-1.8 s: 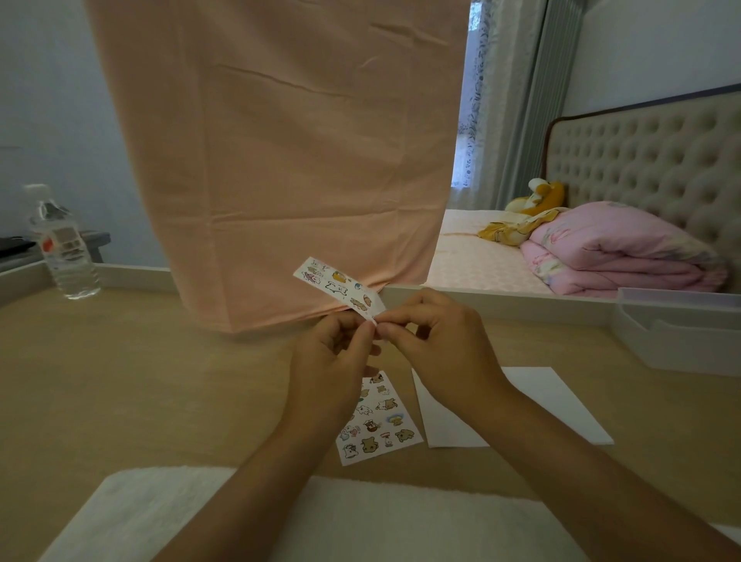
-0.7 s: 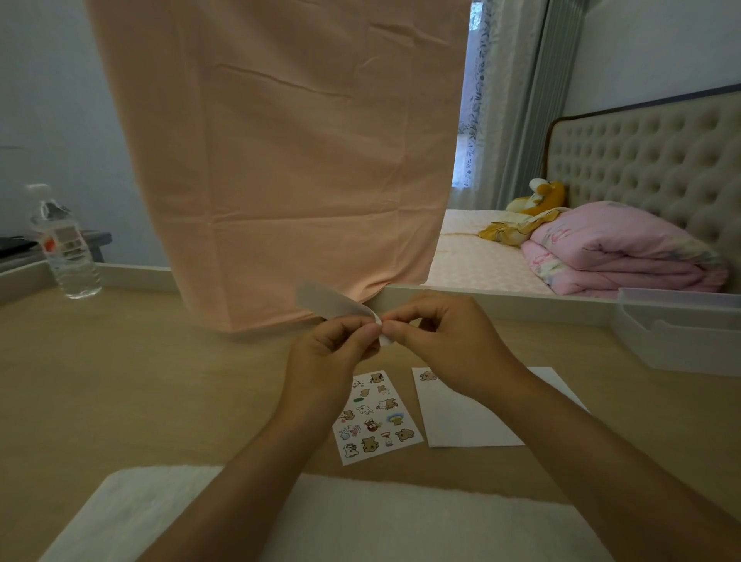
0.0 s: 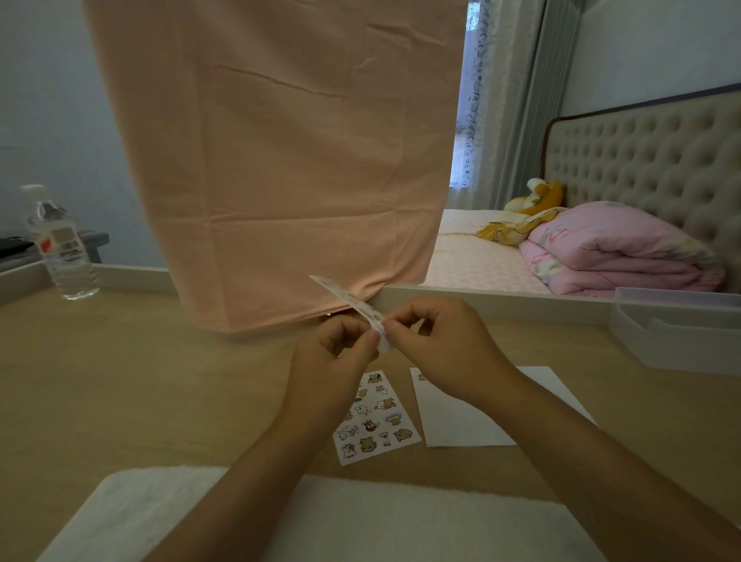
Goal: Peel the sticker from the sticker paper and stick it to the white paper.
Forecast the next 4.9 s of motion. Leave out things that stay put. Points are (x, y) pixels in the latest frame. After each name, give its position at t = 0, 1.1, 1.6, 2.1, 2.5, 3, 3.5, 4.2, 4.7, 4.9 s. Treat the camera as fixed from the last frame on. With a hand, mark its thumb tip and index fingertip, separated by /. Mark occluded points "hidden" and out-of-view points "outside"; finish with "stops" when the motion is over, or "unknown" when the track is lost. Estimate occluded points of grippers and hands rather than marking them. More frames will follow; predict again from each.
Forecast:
partly used cartoon sticker sheet: (357, 305) (364, 331) (381, 345) (389, 367) stops
small cartoon sticker: hidden (382, 340) (394, 334) (378, 338) (372, 332) (397, 349) (454, 361) (467, 373) stops
oval brown and pink sticker: hidden hidden (378, 361) (375, 372) (374, 382) hidden hidden hidden hidden hidden
left hand: (375, 333)/(381, 340) (371, 323)/(381, 336) (360, 341)/(351, 335) (380, 343)/(394, 355) (369, 332)/(381, 338) (386, 348)/(398, 336) (444, 384)/(439, 362) (446, 387)/(454, 365) (446, 388)/(466, 356) (446, 387)/(468, 363)
right hand: (387, 320)/(380, 329) (383, 325)/(374, 331) (398, 320)/(391, 332) (388, 331)/(379, 319) (386, 328)/(385, 338) (407, 341)/(412, 360) (461, 359)/(481, 370) (469, 367)/(484, 380) (465, 368)/(486, 376) (466, 367)/(489, 363)

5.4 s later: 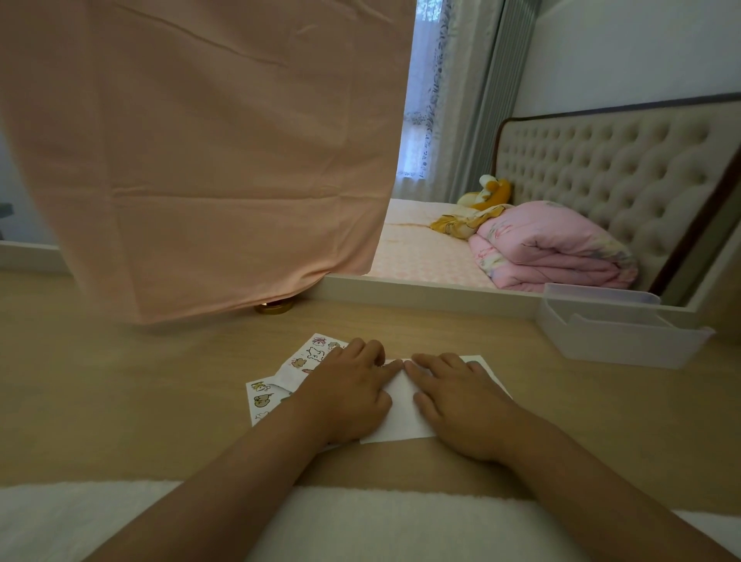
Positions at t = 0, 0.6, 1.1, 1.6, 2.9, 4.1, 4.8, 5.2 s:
partly used cartoon sticker sheet: (308, 362) (308, 362) (308, 362) (308, 362) (376, 345) (376, 373) (365, 361) (367, 367)
white paper: (412, 402) (412, 402) (412, 402) (443, 424) (435, 429) stops
small cartoon sticker: hidden hidden hidden (438, 383) (419, 380) hidden hidden hidden
tan cartoon animal sticker: (299, 363) (299, 363) (299, 363) (299, 363) (355, 333) hidden hidden hidden
left hand: (388, 386)/(405, 355) (405, 387)/(405, 361) (412, 395)/(413, 370) (402, 377)/(414, 363) (347, 356)/(354, 341) (357, 343)/(370, 344) stops
right hand: (414, 387)/(403, 353) (419, 393)/(410, 356) (430, 389)/(416, 371) (436, 382)/(425, 362) (424, 349)/(381, 327) (368, 340)/(360, 336) (364, 341)/(359, 332) (371, 335)/(364, 336)

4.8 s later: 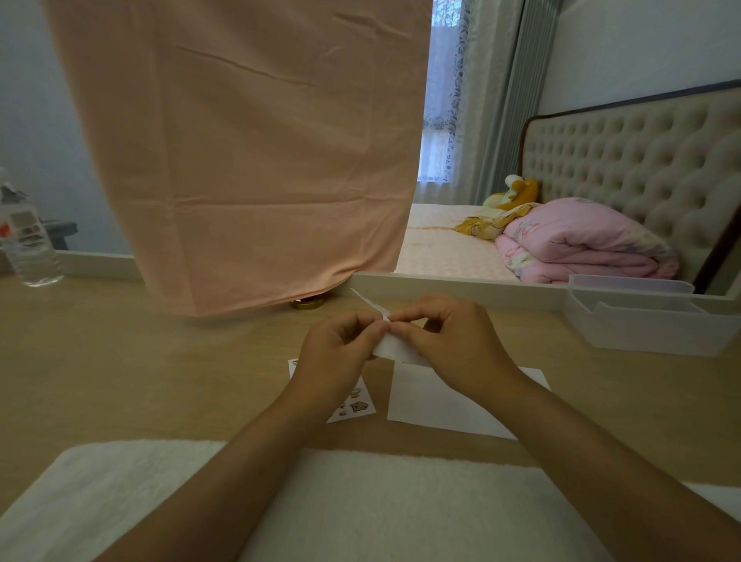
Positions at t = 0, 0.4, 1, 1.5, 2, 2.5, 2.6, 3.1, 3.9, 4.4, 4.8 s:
partly used cartoon sticker sheet: (391, 336) (393, 341) (394, 333) (394, 340) (402, 325) (395, 327) (391, 330) (386, 336) (396, 332) (393, 327) (386, 332)
left hand: (382, 320)/(394, 328) (381, 322)/(392, 325) (382, 320)/(393, 326) (377, 325)/(387, 332) (384, 324)/(391, 312) (372, 326)/(382, 322) (369, 327)/(383, 322) (370, 330)/(386, 312) (386, 318)/(396, 316) (375, 326)/(384, 319) (369, 319)/(376, 328)
right hand: (391, 323)/(386, 316) (397, 318)/(390, 319) (396, 313)/(390, 320) (393, 318)/(386, 324) (399, 307)/(393, 312) (402, 303)/(399, 320) (406, 303)/(402, 322) (407, 305)/(399, 323) (396, 316)/(390, 311) (393, 321)/(388, 316) (388, 332)/(384, 328)

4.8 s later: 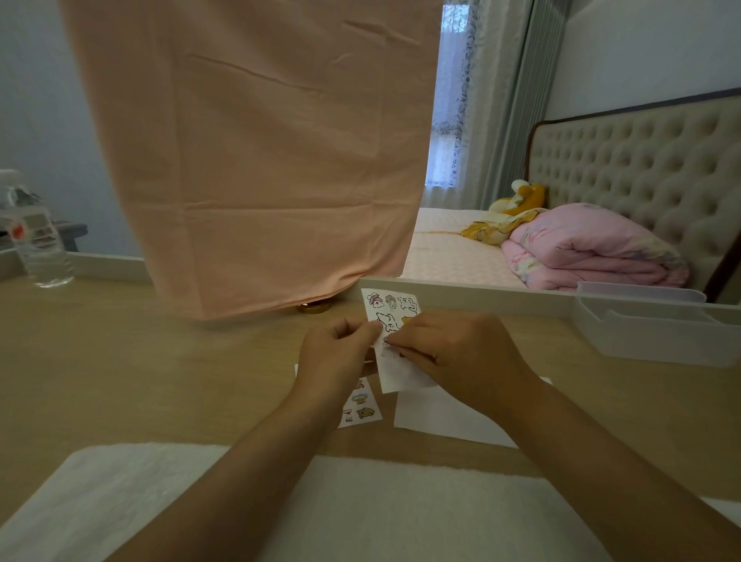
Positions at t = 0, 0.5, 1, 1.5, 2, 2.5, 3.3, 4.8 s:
partly used cartoon sticker sheet: (394, 338) (396, 336) (400, 322) (399, 300) (412, 309) (408, 318) (392, 364) (374, 360)
tan cartoon animal sticker: (392, 331) (388, 332) (390, 330) (395, 332) (402, 338) (403, 342) (407, 360) (467, 315)
left hand: (377, 325)/(383, 335) (379, 320)/(384, 330) (381, 319)/(387, 323) (383, 318)/(389, 312) (386, 324)/(394, 315) (388, 325)/(394, 320) (392, 339)/(398, 320) (465, 323)/(473, 320)
right hand: (396, 339)/(391, 335) (402, 332)/(396, 323) (399, 331)/(393, 324) (394, 320)/(398, 339) (399, 335)/(393, 339) (401, 339)/(400, 348) (428, 365)/(408, 369) (473, 310)/(478, 322)

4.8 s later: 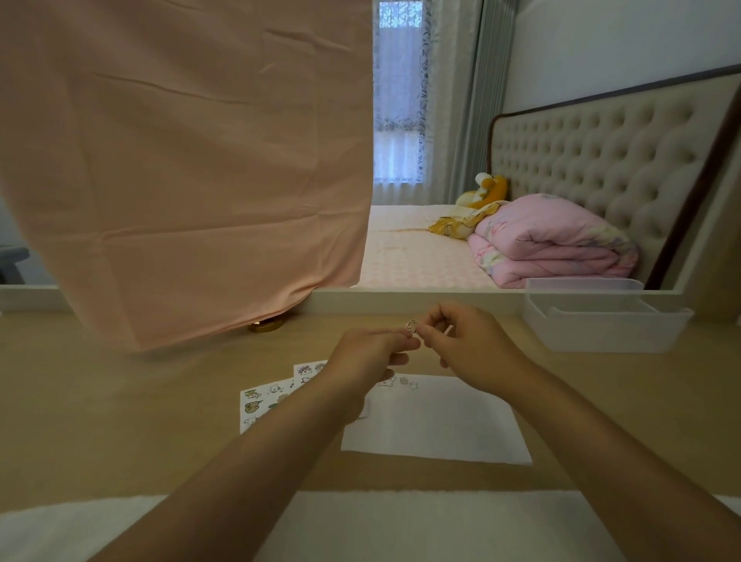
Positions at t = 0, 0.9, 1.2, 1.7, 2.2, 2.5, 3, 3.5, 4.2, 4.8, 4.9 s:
partly used cartoon sticker sheet: (310, 373) (310, 373) (310, 373) (310, 373) (310, 373) (310, 373) (310, 373) (310, 373) (330, 394) (329, 360) (331, 350)
tan cartoon animal sticker: (411, 328) (426, 383) (425, 383) (430, 380) (429, 382) (428, 383) (428, 383) (428, 383) hidden hidden hidden
oval brown and pink sticker: hidden hidden hidden (326, 397) (326, 397) (326, 397) (326, 397) (328, 397) (330, 397) (333, 365) (335, 356)
left hand: (408, 337)/(417, 332) (416, 384)/(414, 366) (415, 386)/(419, 365) (415, 387)/(430, 373) (417, 393)/(430, 378) (417, 393)/(426, 374) (417, 391)/(419, 375) (406, 379)/(409, 361) (335, 422)/(333, 387) (333, 392)/(304, 327) (323, 373)/(282, 329)
right hand: (416, 322)/(421, 334) (424, 376)/(431, 385) (420, 380)/(433, 385) (438, 371)/(436, 360) (438, 390)/(421, 369) (439, 393)/(421, 364) (440, 394)/(420, 369) (433, 383)/(417, 368) (341, 414)/(333, 376) (355, 369)/(349, 343) (357, 362)/(353, 341)

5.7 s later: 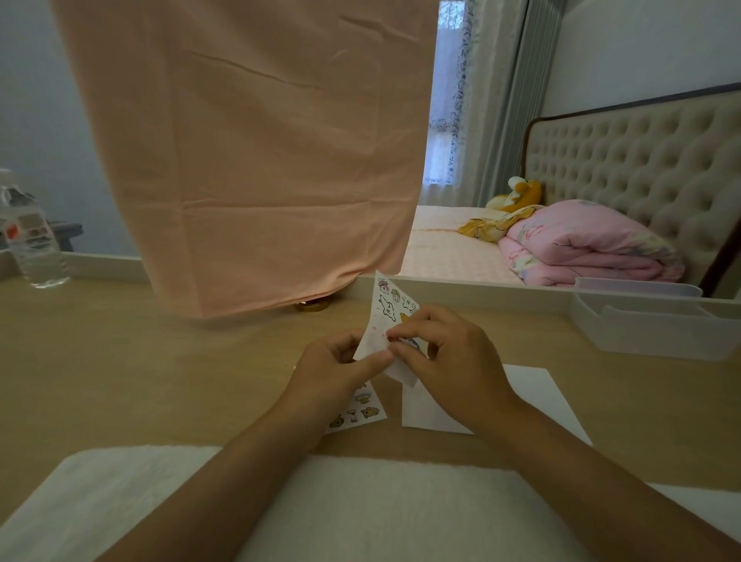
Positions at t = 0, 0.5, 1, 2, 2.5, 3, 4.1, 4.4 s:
partly used cartoon sticker sheet: (388, 328) (378, 340) (383, 338) (378, 336) (378, 340) (379, 348) (384, 321) (390, 311)
left hand: (391, 346)/(393, 332) (382, 341)/(389, 333) (388, 344)/(392, 339) (379, 336)/(391, 339) (381, 337)/(393, 345) (382, 334)/(392, 343) stops
right hand: (394, 341)/(389, 328) (387, 343)/(384, 330) (395, 335)/(387, 332) (390, 335)/(383, 332) (392, 335)/(381, 336) (393, 335)/(384, 338) (399, 324)/(393, 334) (397, 323)/(393, 323)

